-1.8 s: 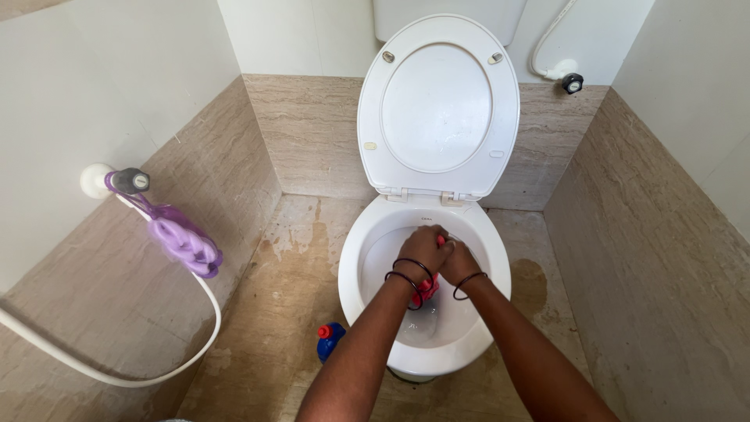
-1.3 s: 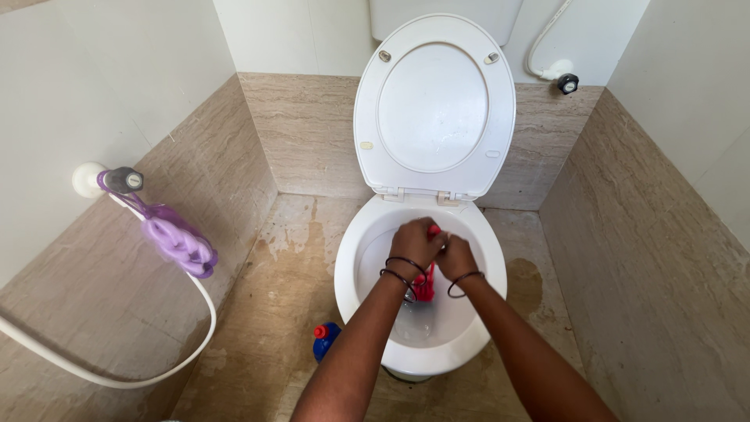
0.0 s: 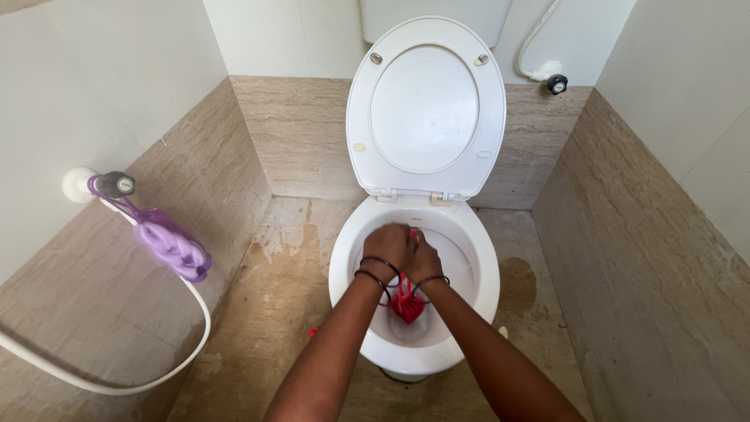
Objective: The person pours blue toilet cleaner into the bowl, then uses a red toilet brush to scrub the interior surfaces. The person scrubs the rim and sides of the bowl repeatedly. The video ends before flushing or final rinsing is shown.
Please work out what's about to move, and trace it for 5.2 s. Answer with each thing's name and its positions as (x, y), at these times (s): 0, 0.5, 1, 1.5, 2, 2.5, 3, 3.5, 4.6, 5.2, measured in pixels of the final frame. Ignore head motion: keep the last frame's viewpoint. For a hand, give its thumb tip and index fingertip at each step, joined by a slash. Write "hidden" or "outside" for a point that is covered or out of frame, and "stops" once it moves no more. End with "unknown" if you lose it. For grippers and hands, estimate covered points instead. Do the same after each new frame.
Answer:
red toilet brush: (405, 287) (404, 275) (392, 261) (405, 297) (391, 286) (404, 293) (405, 302) (409, 294) (401, 271) (426, 275)
left hand: (417, 236)/(407, 240) (419, 225)/(407, 231) (414, 200)/(401, 205) (418, 256)/(414, 249) (418, 225)/(409, 221) (425, 238)/(405, 238) (417, 251)/(406, 254) (420, 287)/(398, 280) (409, 236)/(402, 230) (427, 243)/(426, 239)
right hand: (401, 243)/(410, 235) (396, 239)/(412, 231) (396, 211)/(401, 212) (401, 267)/(407, 260) (396, 249)/(402, 243) (401, 259)/(404, 257) (395, 281)/(397, 280) (408, 284)/(407, 275) (394, 245)/(396, 232) (423, 251)/(429, 244)

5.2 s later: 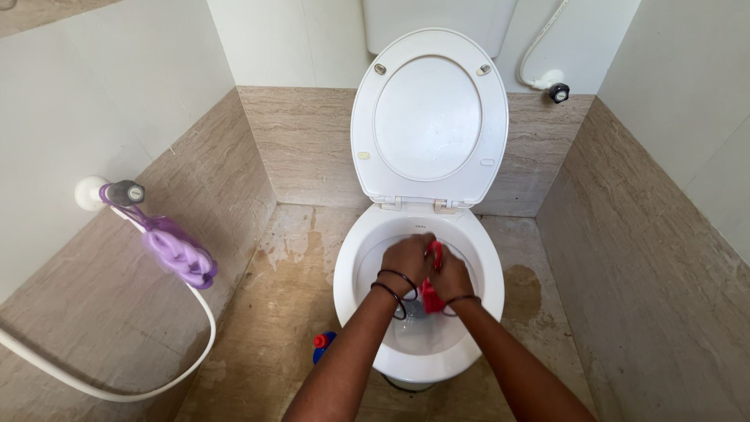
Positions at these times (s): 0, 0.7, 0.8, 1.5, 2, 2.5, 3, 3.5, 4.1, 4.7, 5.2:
red toilet brush: (431, 284) (428, 307) (435, 307) (445, 288) (433, 309) (429, 311) (426, 309) (414, 303) (419, 304) (430, 305) (421, 299)
left hand: (432, 252)/(431, 247) (452, 292)/(442, 283) (455, 300)/(445, 291) (478, 268)/(469, 261) (464, 257)/(463, 257) (451, 265)/(450, 270) (448, 265)/(443, 271) (419, 255)/(418, 263) (423, 267)/(424, 274) (439, 287)/(434, 298) (428, 312)/(426, 306)
right hand: (428, 260)/(434, 253) (431, 299)/(432, 288) (436, 303)/(444, 293) (451, 276)/(455, 268) (442, 277)/(442, 262) (437, 288)/(436, 289) (433, 289)/(431, 286) (443, 260)/(432, 253) (431, 255)/(421, 267) (451, 266)/(437, 276) (424, 289)/(424, 289)

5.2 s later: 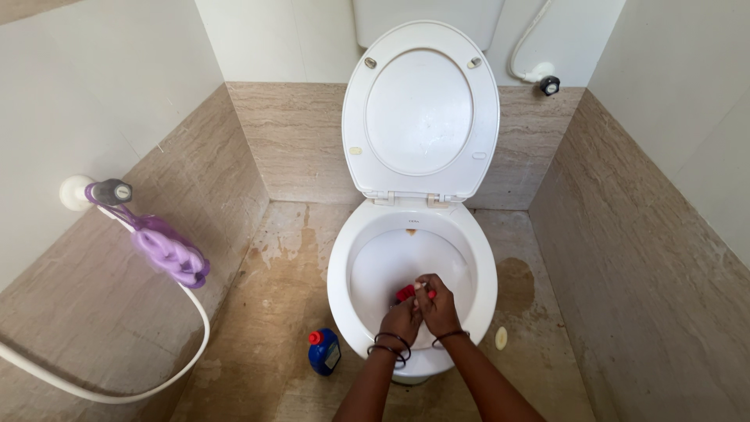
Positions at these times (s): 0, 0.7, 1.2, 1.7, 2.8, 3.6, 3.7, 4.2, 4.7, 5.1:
red toilet brush: (414, 293) (420, 304) (398, 260) (413, 303) (418, 299) (421, 301) (419, 300) (418, 302) stops
left hand: (421, 307)/(419, 300) (425, 281)/(426, 278) (429, 250)/(423, 250) (418, 274)/(416, 284) (418, 272)/(412, 288) (424, 275)/(418, 292) (425, 274)/(417, 291) (421, 277)/(418, 291) stops
right hand: (417, 284)/(416, 283) (420, 263)/(411, 272) (438, 238)/(425, 245) (414, 264)/(410, 276) (415, 257)/(418, 252) (418, 257)/(421, 261) (419, 254)/(422, 261) (416, 257)/(419, 264) (420, 263)/(423, 273) (413, 266)/(419, 275)

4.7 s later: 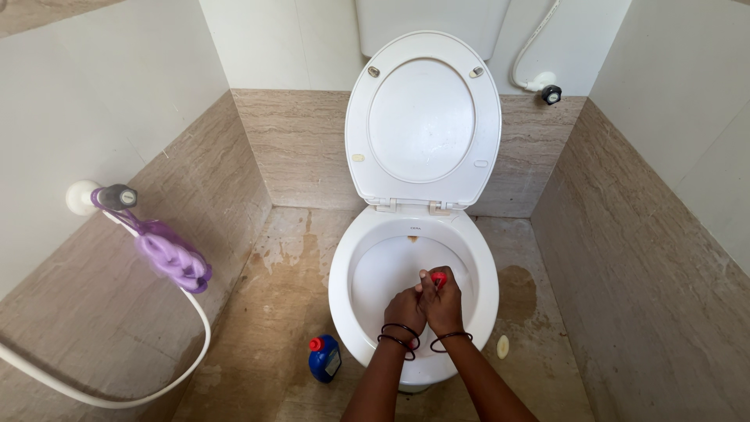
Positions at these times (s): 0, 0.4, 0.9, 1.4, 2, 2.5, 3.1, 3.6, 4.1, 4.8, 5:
red toilet brush: (423, 313) (421, 316) (422, 315) (426, 303) (424, 305) (415, 297) (423, 307) (423, 302) (436, 289) (432, 284) (429, 267)
left hand: (429, 287)/(426, 300) (425, 290)/(426, 298) (426, 295)/(425, 301) (429, 292)/(428, 299) (428, 293)/(426, 301) (427, 305)/(426, 308) (440, 333)/(427, 300) (454, 316)/(440, 292) (464, 325)/(443, 281) (451, 312)/(438, 272) (452, 305)/(437, 264)
right hand: (423, 272)/(426, 282) (416, 275)/(422, 284) (420, 279)/(424, 286) (424, 269)/(429, 275) (424, 281)/(427, 284) (418, 291)/(424, 289) (429, 287)/(425, 284) (436, 285)/(430, 282) (452, 278)/(445, 274) (446, 277)/(442, 274) (447, 269)/(443, 264)

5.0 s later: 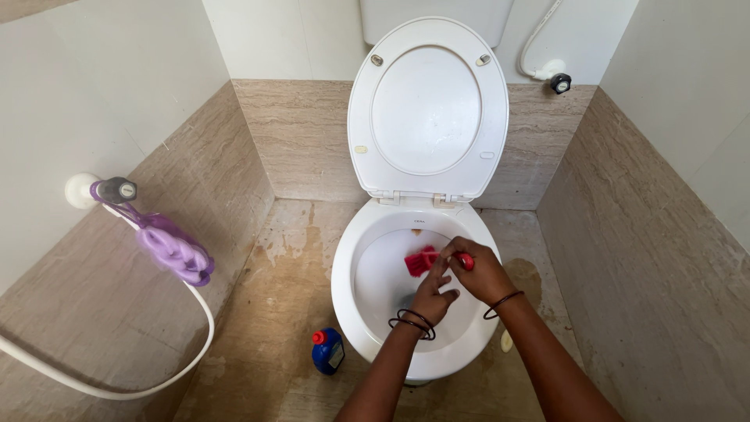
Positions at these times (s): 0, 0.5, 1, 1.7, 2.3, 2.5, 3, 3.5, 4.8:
red toilet brush: (435, 259) (435, 264) (426, 291) (424, 288) (426, 272) (427, 294) (424, 249) (424, 291) (443, 253)
left hand: (457, 297)/(442, 255) (462, 294)/(444, 257) (456, 316)/(437, 275) (427, 279)/(440, 271) (430, 261)/(453, 260) (435, 279)/(451, 280) (444, 253)/(448, 245) (440, 268)/(447, 275) (449, 224)/(456, 231)
right hand: (453, 260)/(449, 256) (452, 265)/(449, 259) (440, 287)/(444, 280) (433, 275)/(437, 282) (438, 265)/(439, 268) (435, 291)/(438, 292) (438, 254)/(441, 251) (433, 278)/(438, 275) (445, 236)/(450, 233)

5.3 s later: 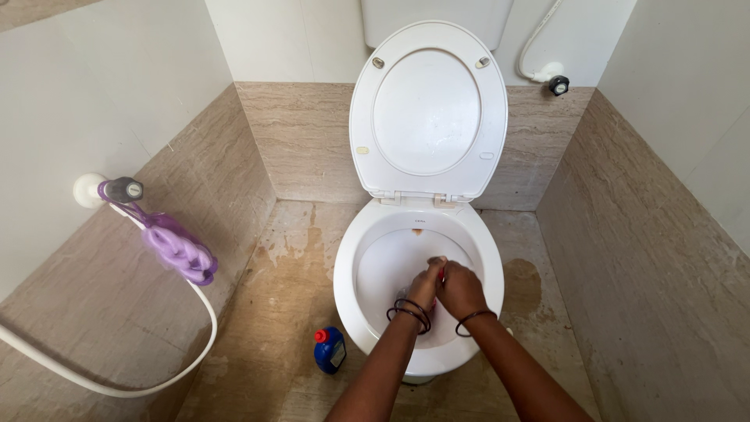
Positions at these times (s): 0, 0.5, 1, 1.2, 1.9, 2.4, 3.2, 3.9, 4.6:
red toilet brush: (435, 293) (452, 260) (430, 283) (447, 271) (427, 304) (437, 278) (421, 295) (418, 306) (405, 250)
left hand: (441, 259)/(444, 284) (443, 239)/(454, 234) (449, 295)/(436, 267) (454, 269)/(451, 261) (432, 292)/(432, 296) (451, 250)/(443, 265) (433, 295)/(417, 282) (423, 304)/(411, 298) (419, 248)/(418, 233)
right hand: (435, 271)/(439, 273) (453, 232)/(455, 222) (427, 272)/(437, 261) (439, 232)/(448, 218) (417, 268)/(427, 267) (445, 205)/(451, 213) (411, 257)/(410, 271) (405, 271)/(412, 284) (424, 220)/(423, 230)

